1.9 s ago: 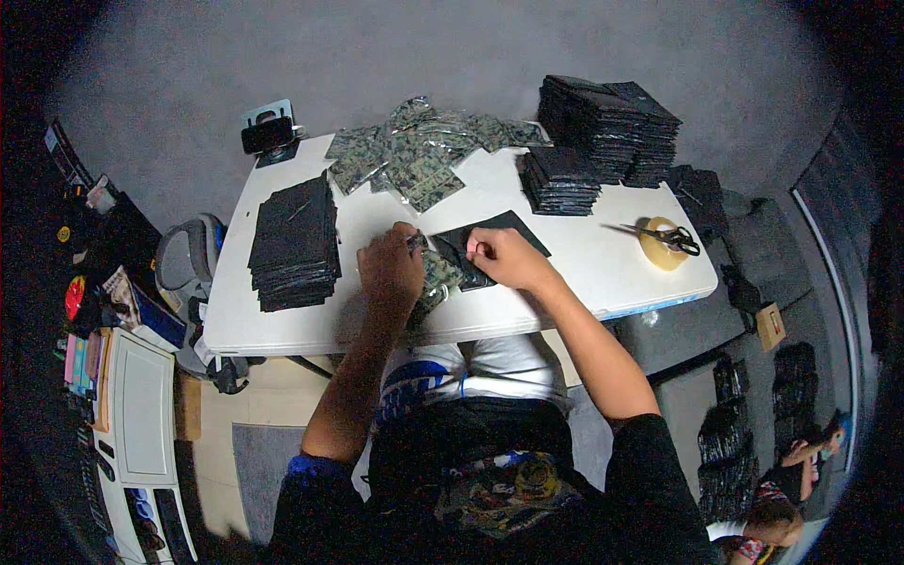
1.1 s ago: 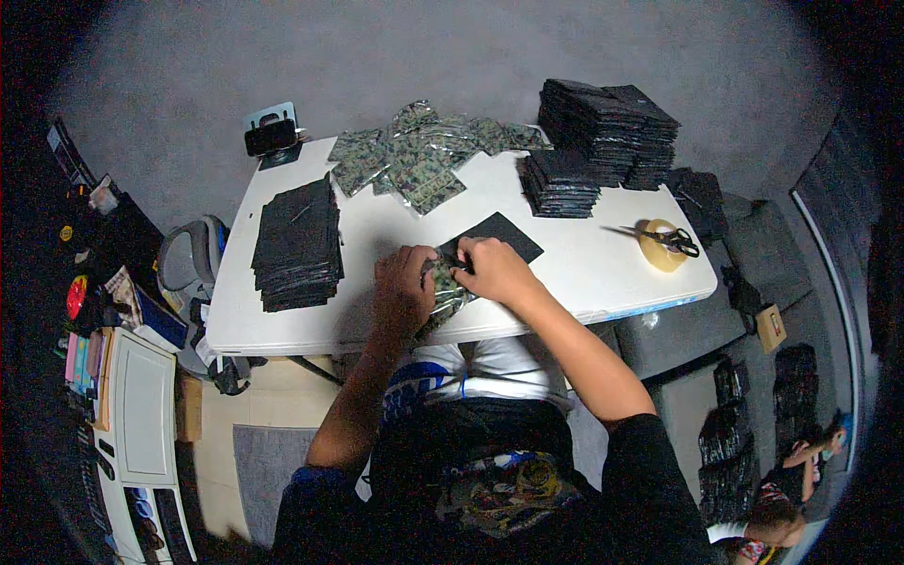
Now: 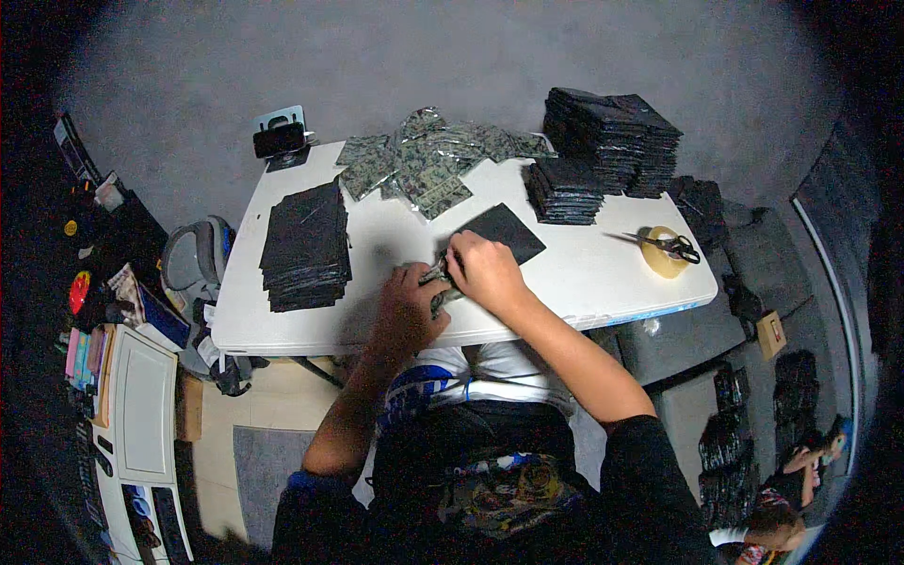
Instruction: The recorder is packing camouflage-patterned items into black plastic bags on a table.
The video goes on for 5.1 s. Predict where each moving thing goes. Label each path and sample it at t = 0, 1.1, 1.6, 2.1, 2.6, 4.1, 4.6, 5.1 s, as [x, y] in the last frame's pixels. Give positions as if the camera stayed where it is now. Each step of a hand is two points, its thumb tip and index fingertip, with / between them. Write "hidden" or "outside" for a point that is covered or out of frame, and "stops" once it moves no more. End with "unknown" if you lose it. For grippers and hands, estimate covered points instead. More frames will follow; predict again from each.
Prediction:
camouflage item in clear wrapper: [435, 287] [436, 272] [432, 266] [431, 271] [424, 267] [471, 246] [477, 198] [474, 176]
black plastic bag: [499, 237] [456, 207] [447, 209] [463, 235] [460, 247] [470, 259] [475, 236] [467, 220]
left hand: [440, 310]/[440, 285] [429, 265]/[422, 262] [423, 259]/[419, 263] [425, 263]/[417, 259] [430, 263]/[421, 258] [447, 266]/[447, 243] [441, 200]/[443, 190] [436, 180]/[436, 172]
right hand: [452, 256]/[457, 253] [470, 263]/[485, 259] [467, 253]/[475, 248] [450, 279]/[454, 270] [447, 292]/[461, 280] [498, 236]/[496, 238] [505, 192]/[515, 203] [508, 171]/[511, 188]

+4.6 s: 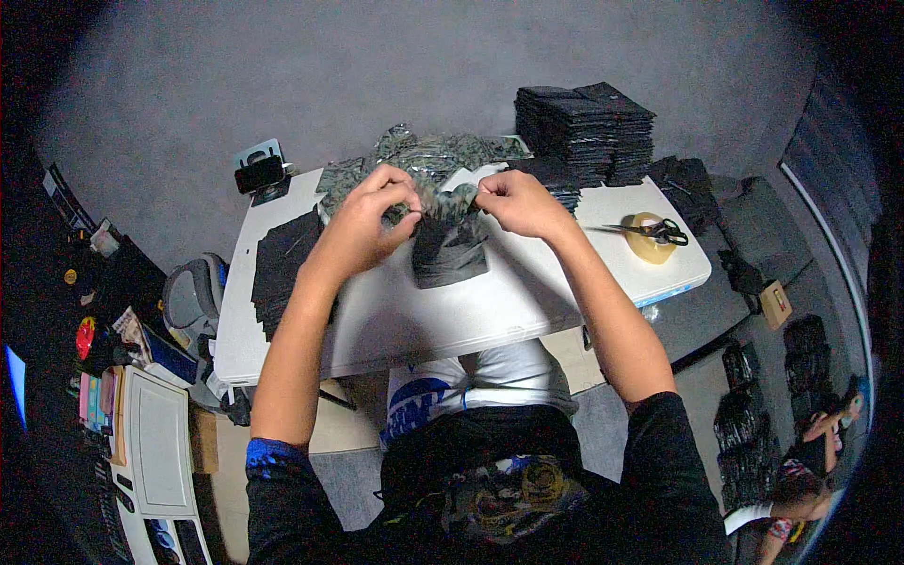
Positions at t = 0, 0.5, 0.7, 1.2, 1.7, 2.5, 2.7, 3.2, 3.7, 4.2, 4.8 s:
camouflage item in clear wrapper: [446, 210] [440, 189] [444, 187] hidden hidden hidden hidden hidden hidden hidden hidden
black plastic bag: [449, 249] [439, 233] [445, 226] [432, 232] [445, 263] [438, 272] [443, 275] [446, 284] [406, 279] [419, 287] [441, 283]
left hand: [410, 218]/[410, 208] [402, 199]/[401, 191] [405, 205]/[404, 194] [393, 212]/[393, 203] [409, 259]/[412, 246] [429, 288]/[435, 267] [429, 283]/[430, 265] [419, 264]/[429, 246] [396, 248]/[404, 243] [405, 268]/[410, 251] [394, 266]/[399, 249]
right hand: [475, 200]/[488, 210] [474, 180]/[481, 196] [476, 178]/[484, 194] [471, 181]/[484, 198] [482, 242]/[478, 237] [472, 267]/[467, 256] [471, 266]/[468, 254] [446, 275]/[452, 254] [447, 274]/[445, 259] [432, 260]/[434, 247] [452, 251]/[456, 237]

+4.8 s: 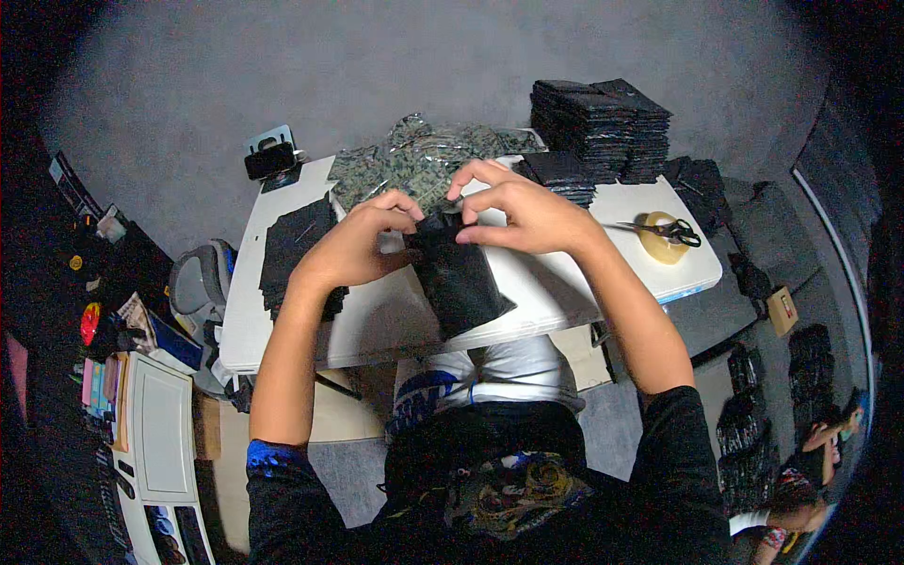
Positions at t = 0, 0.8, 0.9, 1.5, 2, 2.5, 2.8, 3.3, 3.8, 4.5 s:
black plastic bag: [455, 275] [437, 261] [446, 258] [443, 244] [421, 256] [447, 258] [440, 258] [445, 254] stops
left hand: [407, 257]/[413, 239] [407, 245]/[415, 227] [406, 244]/[413, 224] [409, 225]/[410, 208] [420, 208]/[427, 191] [419, 266]/[416, 235] [450, 277]/[442, 250] [432, 250]/[424, 243] [418, 231]/[413, 227] [400, 261]/[407, 237]
right hand: [467, 243]/[472, 229] [477, 231]/[484, 221] [476, 233]/[485, 223] [481, 229]/[488, 217] [469, 246]/[480, 239] [499, 289]/[497, 281] [473, 257]/[475, 250] [471, 251]/[481, 253] [480, 290]/[474, 261] [457, 312]/[429, 257]

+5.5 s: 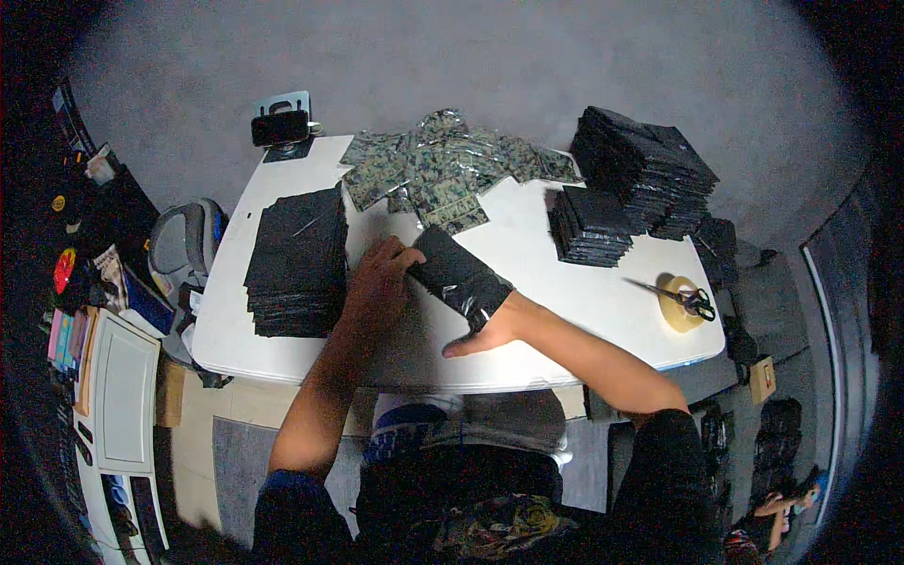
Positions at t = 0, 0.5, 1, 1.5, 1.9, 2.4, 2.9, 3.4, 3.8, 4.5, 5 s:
black plastic bag: [456, 277] [455, 276] [457, 280] [459, 281] [458, 281] [477, 284] [476, 271] [491, 269] [498, 269] [487, 274] [488, 280]
left hand: [394, 274]/[412, 260] [394, 284]/[406, 264] [395, 292]/[413, 264] [459, 300]/[461, 255] [466, 314]/[467, 270] [453, 319]/[463, 308] [424, 286]/[433, 264] [445, 245]/[442, 234] [453, 251]/[448, 232] [449, 288]/[424, 263] [456, 274]/[440, 253]
right hand: [446, 350]/[421, 271] [442, 349]/[414, 283] [501, 341]/[489, 324] [483, 287]/[477, 254] [503, 289]/[499, 266] [508, 290]/[496, 273] [511, 259]/[515, 253] [530, 217]/[529, 215] [536, 205]/[538, 204] [525, 213]/[530, 205] [524, 213]/[530, 204]

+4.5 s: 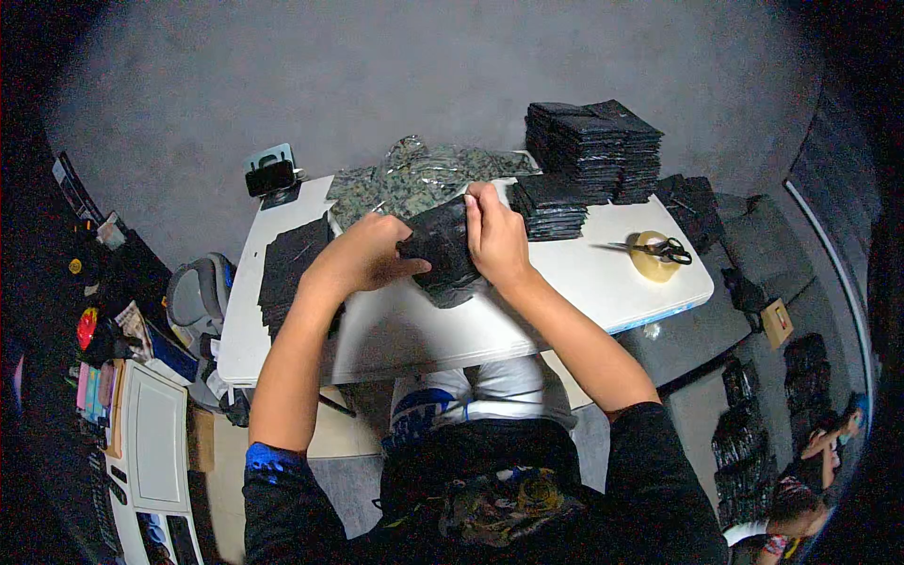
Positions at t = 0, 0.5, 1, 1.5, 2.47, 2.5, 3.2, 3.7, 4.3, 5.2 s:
black plastic bag: [445, 251] [448, 257] [434, 228] [435, 233] [435, 236] [437, 237] [459, 273] [433, 301] [434, 292] [428, 294]
left hand: [420, 271]/[398, 257] [425, 260]/[410, 247] [418, 230]/[408, 215] [407, 223]/[399, 207] [391, 234]/[396, 247] [392, 235]/[397, 250] [423, 231]/[426, 238] [405, 261]/[396, 247] [456, 320]/[434, 280] [423, 318]/[396, 296]
right hand: [467, 198]/[470, 191] [466, 199]/[471, 191] [472, 178]/[474, 177] [470, 174]/[474, 178] [480, 238]/[487, 261] [485, 239]/[490, 263] [494, 232]/[493, 243] [460, 256]/[465, 240] [440, 315]/[443, 275] [451, 317]/[464, 276]

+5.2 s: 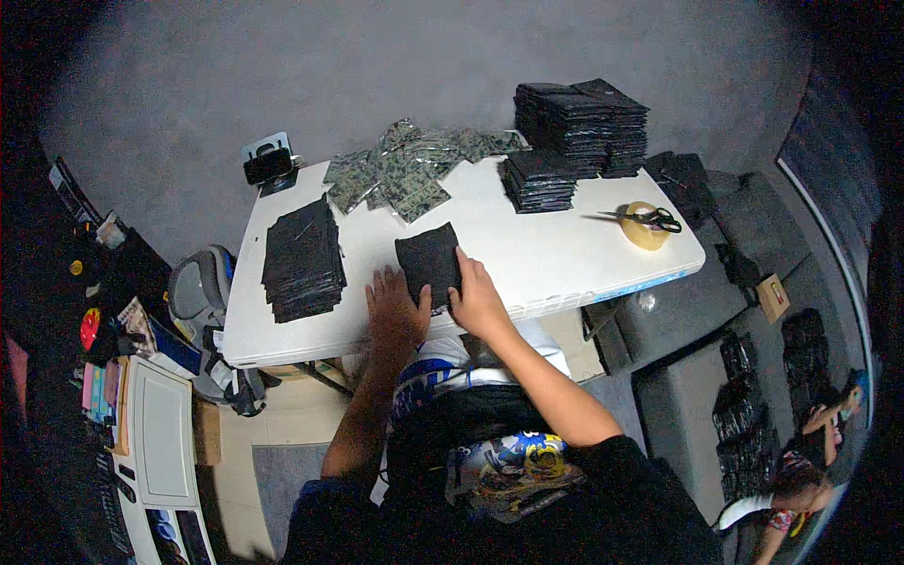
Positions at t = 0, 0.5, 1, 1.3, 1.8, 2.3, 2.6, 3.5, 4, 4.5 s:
black plastic bag: [429, 266] [436, 247] [471, 224] [472, 220] [472, 219] [456, 207] [448, 201] [457, 215] [461, 214] [452, 223]
left hand: [425, 289]/[398, 270] [409, 242]/[401, 235] [427, 203]/[429, 212] [432, 199]/[432, 202] [434, 183]/[429, 190] [425, 178]/[423, 189] [437, 184]/[434, 179] [430, 190]/[424, 184] [427, 219]/[423, 227] [416, 213]/[412, 231]
right hand: [452, 288]/[463, 248] [454, 240]/[452, 225] [502, 189]/[497, 198] [495, 197]/[500, 198] [498, 181]/[500, 184] [490, 180]/[492, 182] [485, 183]/[489, 185] [481, 183]/[485, 188] [497, 167]/[494, 175] [488, 170]/[485, 181]

